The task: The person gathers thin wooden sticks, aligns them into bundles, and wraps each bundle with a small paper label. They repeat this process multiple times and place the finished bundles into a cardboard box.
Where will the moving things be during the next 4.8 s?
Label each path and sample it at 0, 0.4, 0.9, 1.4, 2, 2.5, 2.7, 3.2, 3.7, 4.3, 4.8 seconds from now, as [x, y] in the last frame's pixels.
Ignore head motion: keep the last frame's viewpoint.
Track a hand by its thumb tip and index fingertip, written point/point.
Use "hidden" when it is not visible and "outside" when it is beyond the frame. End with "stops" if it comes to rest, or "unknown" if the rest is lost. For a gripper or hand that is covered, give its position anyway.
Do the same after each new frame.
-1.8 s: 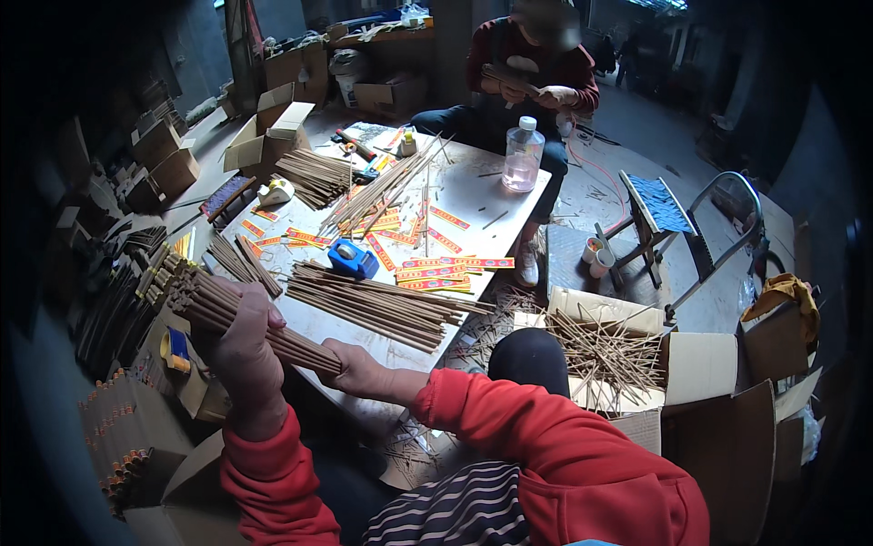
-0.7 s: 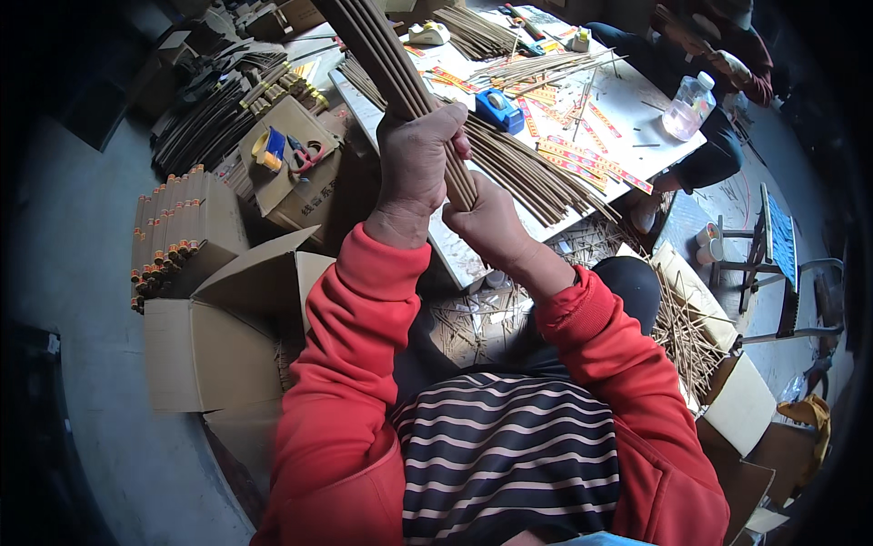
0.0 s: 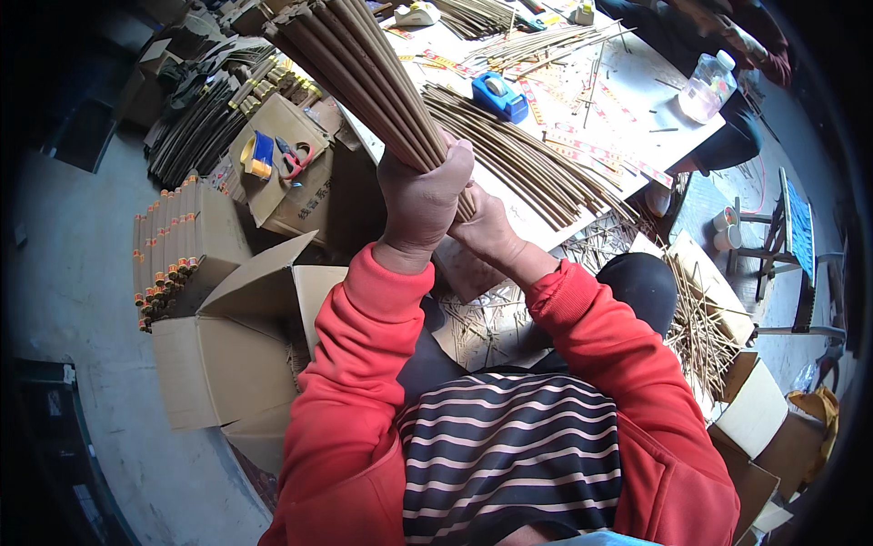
bundle of thin brown sticks: [396, 116] [366, 156] [377, 171] [423, 164] [524, 226] [547, 207] [540, 228] [494, 135] [525, 122] [540, 139] [530, 162]
left hand: [462, 150]/[448, 150] [380, 118]/[373, 131] [393, 125]/[385, 136] [476, 216]/[468, 215] [519, 309]/[518, 288] [526, 267]/[522, 238] [533, 299]/[530, 284] [524, 179]/[500, 147] [528, 179]/[494, 144] [537, 201]/[512, 168] [532, 245]/[529, 226]
right hand: [436, 214]/[447, 195] [445, 272]/[453, 257] [445, 282]/[450, 273] [472, 268]/[464, 218] [493, 199]/[515, 210] [514, 192]/[527, 200] [516, 209]/[535, 217] [445, 157]/[456, 136] [471, 117]/[486, 121] [488, 128]/[504, 151] [479, 169]/[497, 171]

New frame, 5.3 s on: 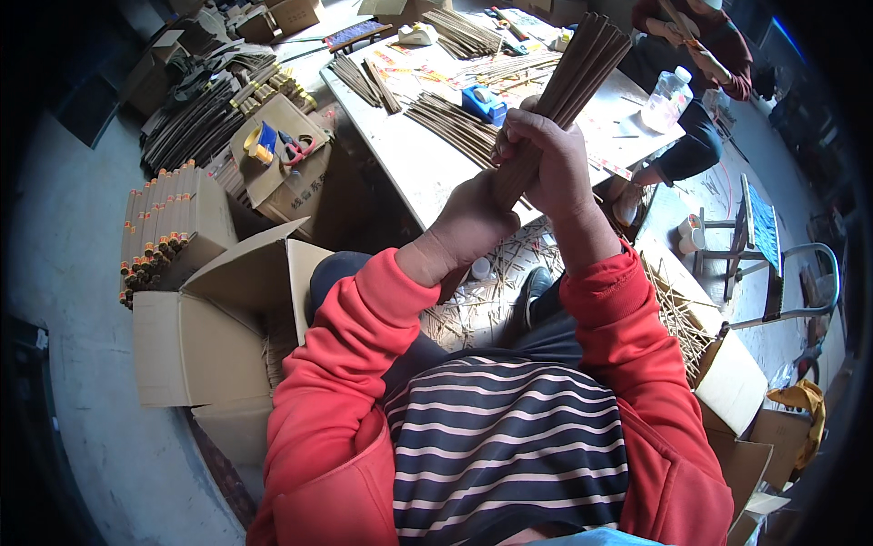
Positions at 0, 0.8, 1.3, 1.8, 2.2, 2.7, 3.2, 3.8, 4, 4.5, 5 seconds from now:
bundle of thin brown sticks: [525, 157] [531, 138] [477, 113] [502, 146] [502, 184] [435, 171] [454, 164] [464, 166] [461, 164] [460, 163] [452, 166]
red and yellow paper label: [612, 168] [612, 168] [612, 168] [612, 168] [612, 168] [612, 168] [586, 163] [570, 142] [574, 129] [556, 108] [547, 103]
left hand: [510, 214]/[507, 193] [516, 206]/[510, 175] [490, 182]/[486, 154] [500, 200]/[490, 182] [496, 246]/[482, 220] [454, 225]/[443, 223] [472, 216]/[462, 215] [478, 218]/[468, 215] [477, 220]/[466, 214] [478, 225]/[466, 215] [472, 216]/[459, 210]
right hand: [515, 112]/[519, 116] [497, 119]/[511, 136] [442, 109]/[451, 112] [490, 96]/[494, 109] [497, 135]/[505, 152] [577, 139]/[578, 134] [590, 156]/[596, 154] [574, 137]/[574, 136] [572, 124]/[576, 123] [552, 110]/[551, 116] [547, 108]/[548, 106]

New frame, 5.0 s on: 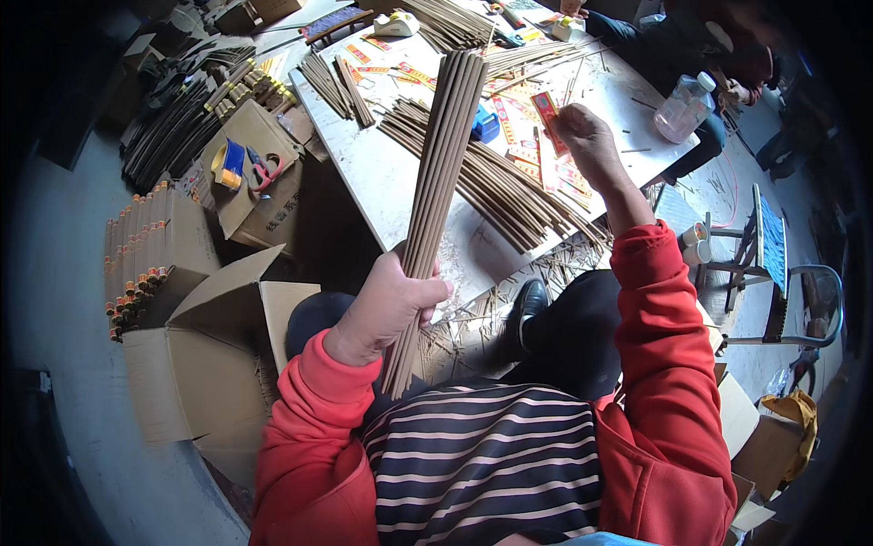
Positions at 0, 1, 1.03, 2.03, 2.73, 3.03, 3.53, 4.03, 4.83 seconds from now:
bundle of thin brown sticks: [428, 221] [468, 302] [468, 303] [481, 307] [486, 305] [485, 304] [475, 299] [478, 294] [518, 316]
red and yellow paper label: [551, 126] [446, 337] [446, 337] [461, 345] [465, 347] [465, 346] [461, 340] [459, 347] [469, 385]
left hand: [452, 287]/[437, 277] [479, 348]/[481, 335] [480, 349]/[482, 336] [457, 313]/[491, 339] [451, 310]/[487, 338] [452, 311]/[486, 335] [449, 312]/[476, 329] [452, 318]/[481, 304] [466, 345]/[445, 277]
right hand: [550, 124]/[550, 120] [459, 325]/[484, 330] [461, 326]/[487, 331] [471, 335]/[496, 341] [473, 336]/[494, 343] [472, 337]/[495, 338] [470, 337]/[491, 332] [470, 337]/[465, 336] [500, 372]/[469, 322]

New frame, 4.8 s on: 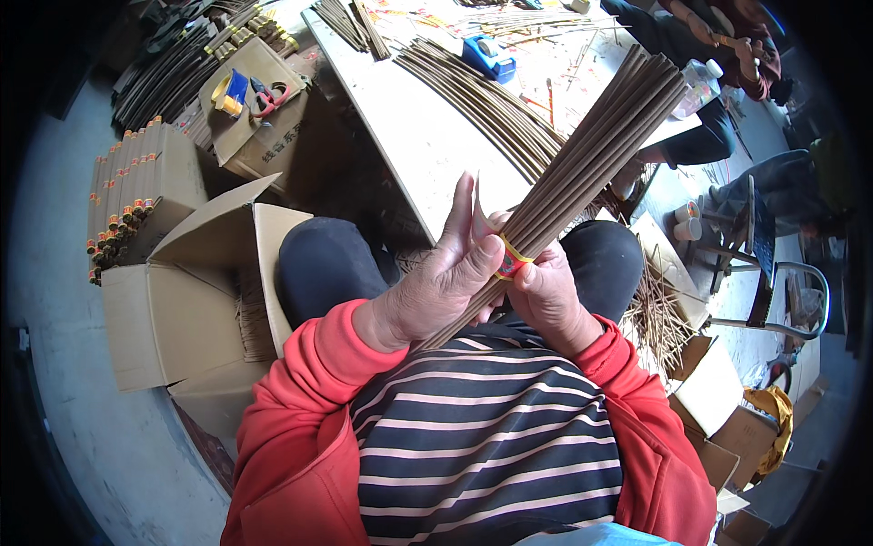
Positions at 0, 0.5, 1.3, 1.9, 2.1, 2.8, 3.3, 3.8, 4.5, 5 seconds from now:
bundle of thin brown sticks: [543, 218] [571, 223] [552, 190] [547, 205] [540, 202] [534, 182] [522, 173] [524, 137] [394, 56] [394, 62]
red and yellow paper label: [510, 261] [510, 278] [495, 224] [500, 231] [497, 234] [502, 220] [494, 201] [494, 183] [399, 84] [397, 91]
left hand: [494, 238]/[465, 184] [495, 250]/[532, 260] [495, 215]/[494, 214] [496, 242]/[512, 193] [483, 251]/[508, 191] [469, 228]/[498, 168] [485, 233]/[504, 166] [489, 184]/[507, 158] [389, 75]/[418, 78] [386, 83]/[412, 92]
right hand: [527, 271]/[490, 225] [528, 311]/[504, 187] [508, 211]/[501, 209] [516, 213]/[508, 219] [511, 208]/[504, 220] [496, 213]/[502, 209] [506, 211]/[505, 181] [509, 196]/[500, 158] [516, 46]/[521, 48] [509, 61]/[510, 64]

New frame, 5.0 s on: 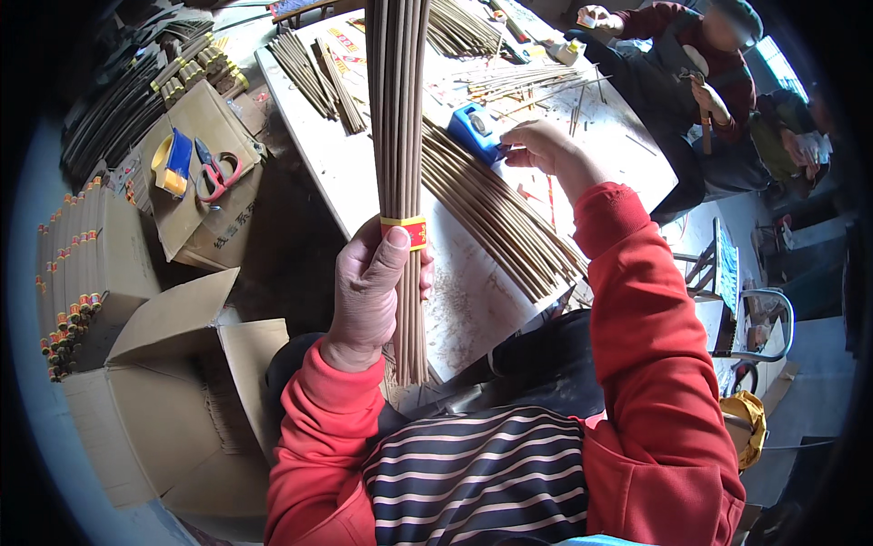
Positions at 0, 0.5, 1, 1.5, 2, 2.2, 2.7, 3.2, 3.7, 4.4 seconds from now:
bundle of thin brown sticks: [400, 184] [394, 189] [388, 191] [376, 192] [389, 204] [391, 204] [400, 207] [404, 208] [401, 212] [393, 229]
red and yellow paper label: [405, 232] [401, 230] [395, 233] [385, 237] [397, 233] [397, 230] [402, 228] [405, 228] [404, 236] [395, 232]
left hand: [394, 228]/[420, 226] [389, 226]/[418, 225] [381, 232]/[413, 219] [368, 235]/[401, 226] [391, 233]/[411, 230] [393, 232]/[413, 229] [400, 233]/[418, 239] [405, 235]/[420, 238] [386, 236]/[418, 240] [359, 231]/[423, 215]
right hand: [500, 135]/[499, 137] [507, 147]/[509, 148] [506, 144]/[504, 149] [520, 146]/[522, 149] [423, 256]/[427, 247] [420, 246]/[423, 236] [421, 237]/[430, 222] [422, 238]/[443, 219] [412, 242]/[445, 215] [419, 227]/[422, 213]

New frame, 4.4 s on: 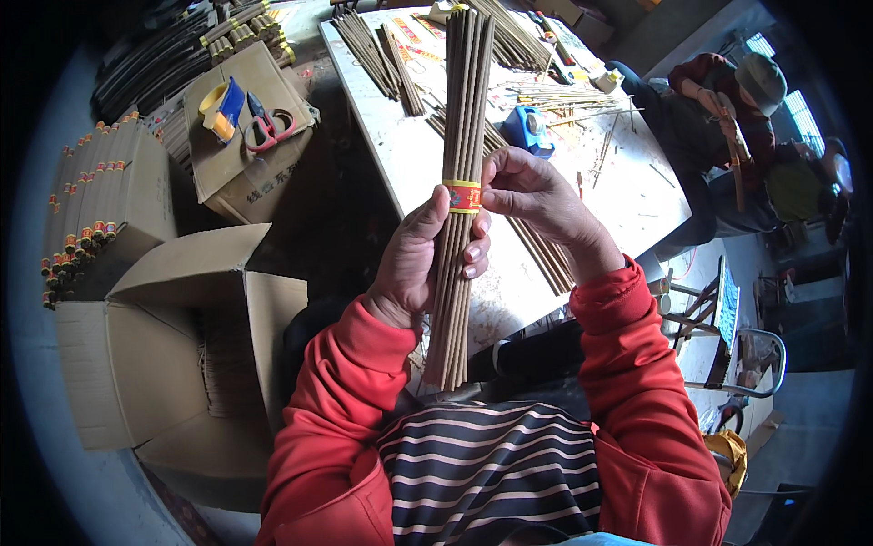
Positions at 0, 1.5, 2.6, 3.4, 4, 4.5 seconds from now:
bundle of thin brown sticks: [461, 194] [435, 195] [450, 324] [599, 220] [613, 291] [635, 351]
red and yellow paper label: [462, 197] [448, 217] hidden hidden hidden hidden
left hand: [434, 187]/[488, 189] [407, 183]/[430, 158] [381, 201]/[383, 197] [723, 224]/[708, 154] [754, 217]/[733, 189] [795, 323]/[796, 228]
right hand: [487, 196]/[487, 186] [452, 280]/[458, 240] [447, 366]/[449, 337] [505, 249]/[503, 209] [524, 313]/[535, 288] [530, 371]/[526, 311]

